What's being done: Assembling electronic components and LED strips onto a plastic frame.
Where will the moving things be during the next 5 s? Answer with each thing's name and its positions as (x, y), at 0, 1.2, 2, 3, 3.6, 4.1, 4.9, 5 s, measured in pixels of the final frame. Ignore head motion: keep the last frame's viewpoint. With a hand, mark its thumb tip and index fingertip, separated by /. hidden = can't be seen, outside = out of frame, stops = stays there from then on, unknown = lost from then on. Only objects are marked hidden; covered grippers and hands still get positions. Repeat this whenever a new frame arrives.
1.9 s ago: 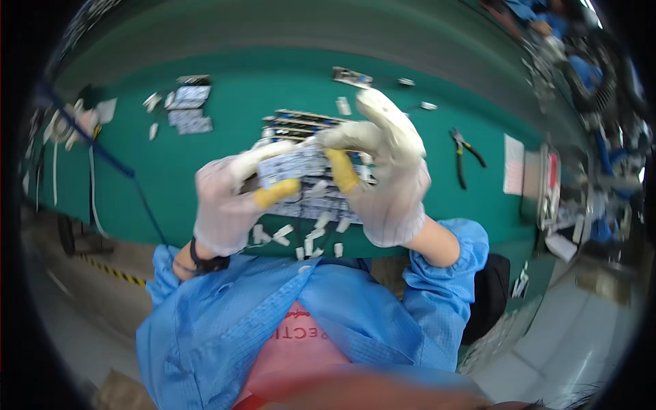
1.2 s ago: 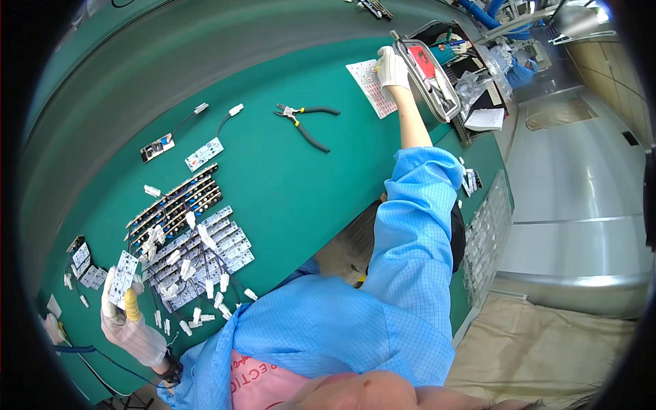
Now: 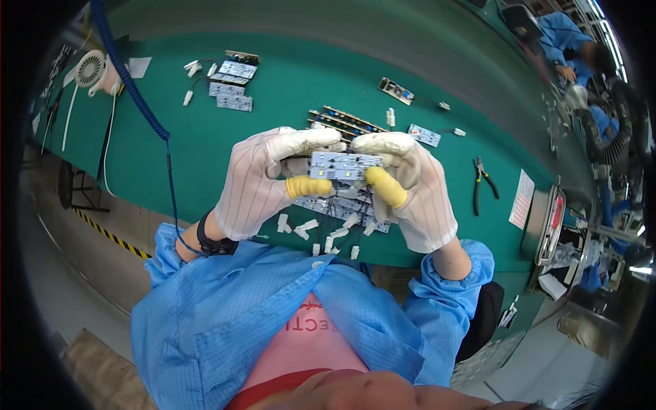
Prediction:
small LED circuit board with wire: (345, 166) (345, 167) (344, 168) (307, 76) (247, 53) stops
small LED circuit board with wire: (397, 91) (397, 91) (397, 91) (397, 91) (387, 78) (357, 164) (378, 171) (356, 188)
red arrow sticker: hidden hidden hidden hidden hidden (365, 156) (406, 171) (380, 181)
left hand: (333, 196)/(331, 144) (319, 189)/(321, 136) (319, 188)/(322, 134) (276, 76)/(289, 49) (257, 63)/(257, 34) (339, 172)/(341, 142) (335, 184)/(324, 97) (340, 221)/(344, 158)
right hand: (363, 176)/(363, 146) (363, 192)/(374, 146) (363, 187)/(375, 138) (386, 165)/(401, 120) (390, 87)/(393, 65) (371, 157)/(373, 139) (406, 171)/(419, 142) (381, 193)/(381, 160)

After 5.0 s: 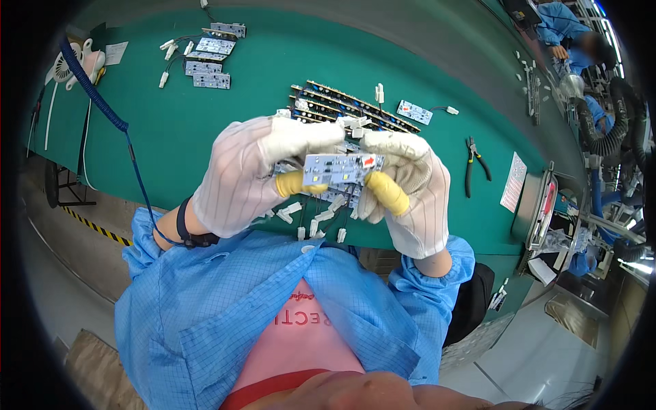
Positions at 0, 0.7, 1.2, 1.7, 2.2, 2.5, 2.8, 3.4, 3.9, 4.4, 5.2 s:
small LED circuit board with wire: (342, 169) (335, 167) (334, 162) (338, 162) (334, 161) (350, 154) (272, 120) (256, 111) (264, 127) (324, 146) (317, 154)
red arrow sticker: (369, 162) (361, 154) (355, 149) (355, 149) (354, 150) hidden hidden hidden hidden hidden hidden
left hand: (325, 206)/(329, 136) (313, 188)/(322, 152) (311, 190)/(324, 139) (311, 191)/(327, 144) (318, 187)/(318, 132) (316, 180)/(319, 125) (263, 138)/(251, 97) (245, 120)/(233, 87) (254, 138)/(245, 102) (314, 175)/(305, 115) (301, 178)/(304, 122)
right hand: (371, 175)/(371, 139) (361, 155)/(379, 120) (360, 159)/(386, 127) (361, 150)/(369, 132) (355, 152)/(367, 131) (381, 142)/(420, 113) (530, 138)/(535, 137) (524, 170)/(525, 170) (533, 165)/(533, 163) (346, 163)/(349, 122) (342, 178)/(355, 130)

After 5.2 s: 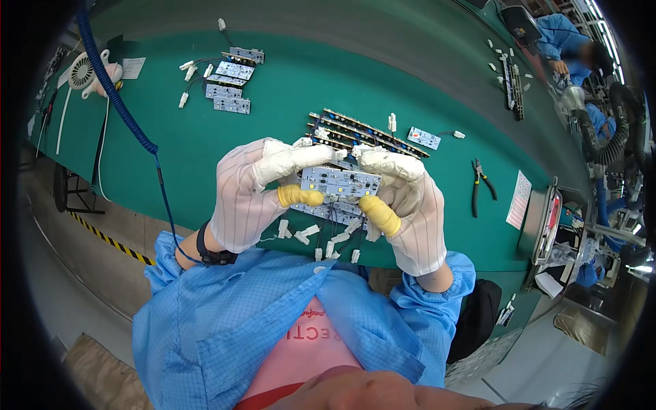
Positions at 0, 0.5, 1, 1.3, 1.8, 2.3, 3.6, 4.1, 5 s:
small LED circuit board with wire: (340, 184) (343, 184) (341, 176) (344, 180) (343, 177) (337, 183) (256, 46) stops
small LED circuit board with wire: (423, 138) (423, 138) (423, 138) (423, 138) (423, 138) (423, 138) (449, 123) (352, 168) (354, 192)
red arrow sticker: (415, 134) (415, 134) (415, 134) (415, 134) (415, 134) (415, 134) (462, 115) (376, 168) (375, 178)
left hand: (322, 204)/(325, 152) (323, 207)/(324, 155) (323, 196)/(324, 144) (325, 203)/(331, 152) (327, 204)/(324, 141) (301, 185)/(289, 165) (310, 160)/(315, 122) (339, 200)/(342, 149) (340, 216)/(350, 182)
right hand: (359, 204)/(371, 159) (361, 208)/(372, 163) (365, 201)/(373, 155) (367, 202)/(375, 159) (366, 198)/(376, 157) (396, 194)/(359, 182) (437, 131)/(447, 95) (362, 198)/(385, 136) (387, 194)/(398, 158)

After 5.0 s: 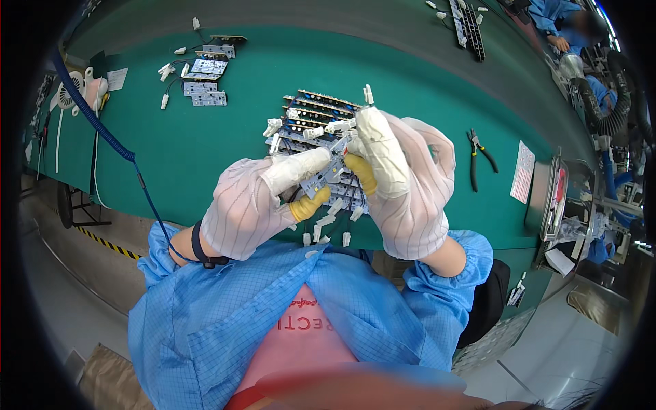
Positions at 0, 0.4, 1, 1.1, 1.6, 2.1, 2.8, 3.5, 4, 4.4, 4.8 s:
small LED circuit board with wire: (327, 169) (323, 172) (321, 168) (322, 167) (331, 162) (266, 122) (265, 115) (268, 118) (333, 150) (314, 153) (315, 151)
left hand: (317, 196)/(319, 158) (323, 198)/(321, 154) (323, 194)/(311, 148) (323, 193)/(311, 148) (320, 191)/(315, 149) (252, 144)/(243, 108) (250, 134)/(241, 100) (251, 137)/(242, 103) (314, 176)/(313, 124) (300, 176)/(296, 131) (296, 174)/(289, 128)
right hand: (362, 167)/(367, 126) (353, 174)/(349, 138) (354, 173)/(350, 134) (353, 167)/(351, 132) (363, 151)/(396, 111) (532, 144)/(541, 140) (533, 160)/(535, 159) (534, 167)/(539, 156) (373, 175)/(382, 114) (339, 175)/(349, 131) (341, 177)/(355, 125)

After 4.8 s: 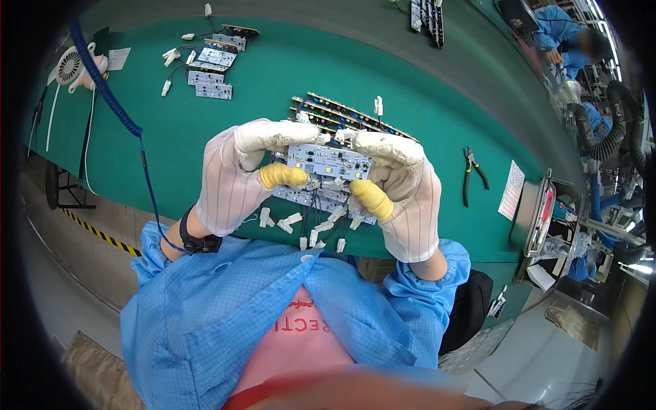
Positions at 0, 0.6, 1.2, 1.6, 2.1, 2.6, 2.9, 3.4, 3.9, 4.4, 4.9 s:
small LED circuit board with wire: (329, 162) (325, 173) (335, 168) (230, 27) hidden hidden hidden hidden hidden hidden hidden
bunch of small LED boards: (214, 67) (214, 67) (214, 67) (214, 67) (181, 3) outside stops
bunch of long LED strips: (426, 18) (426, 18) (426, 18) (426, 18) (426, 18) (426, 18) outside (381, 39) (370, 86) stops
long LED strip with wires: hidden hidden hidden hidden hidden hidden hidden hidden hidden (393, 61) (341, 148)
left hand: (304, 181)/(301, 134) (277, 172)/(299, 144) (296, 172)/(305, 153) (219, 25)/(237, 9) outside outside (269, 15)/outside (284, 10)/outside (323, 176)/(349, 124) (207, 74)/(259, 44) (281, 166)/(278, 115)
right hand: (349, 189)/(366, 138) (364, 172)/(356, 180) (356, 176)/(361, 153) (396, 154)/(398, 134) (419, 148)/(418, 135) (447, 82)/(459, 65) outside (404, 63)/(392, 35) (411, 98)/(413, 81) (434, 120)/(440, 103) (432, 162)/(428, 132)

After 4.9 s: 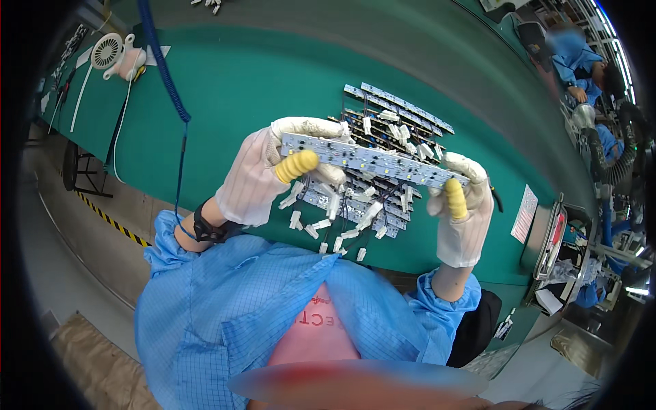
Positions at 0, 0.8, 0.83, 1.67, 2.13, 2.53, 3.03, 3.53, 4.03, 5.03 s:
long LED strip with wires: (374, 162) (385, 170) (384, 171) (383, 170) (384, 172) (382, 174) (370, 168) (363, 164) (361, 167) (356, 157)
left hand: (321, 173)/(319, 127) (318, 181)/(315, 140) (318, 180)/(314, 140) (319, 184)/(317, 140) (321, 187)/(326, 131) (317, 190)/(323, 136) (293, 168)/(306, 122) (283, 139)/(292, 120) (270, 136)/(279, 103) (273, 143)/(281, 101)
right hand: (453, 179)/(451, 153) (478, 187)/(463, 169) (478, 188)/(464, 170) (473, 186)/(461, 167) (468, 193)/(465, 171) (471, 195)/(462, 175) (467, 202)/(459, 176) (462, 199)/(447, 175) (444, 204)/(442, 174) (445, 185)/(440, 165)

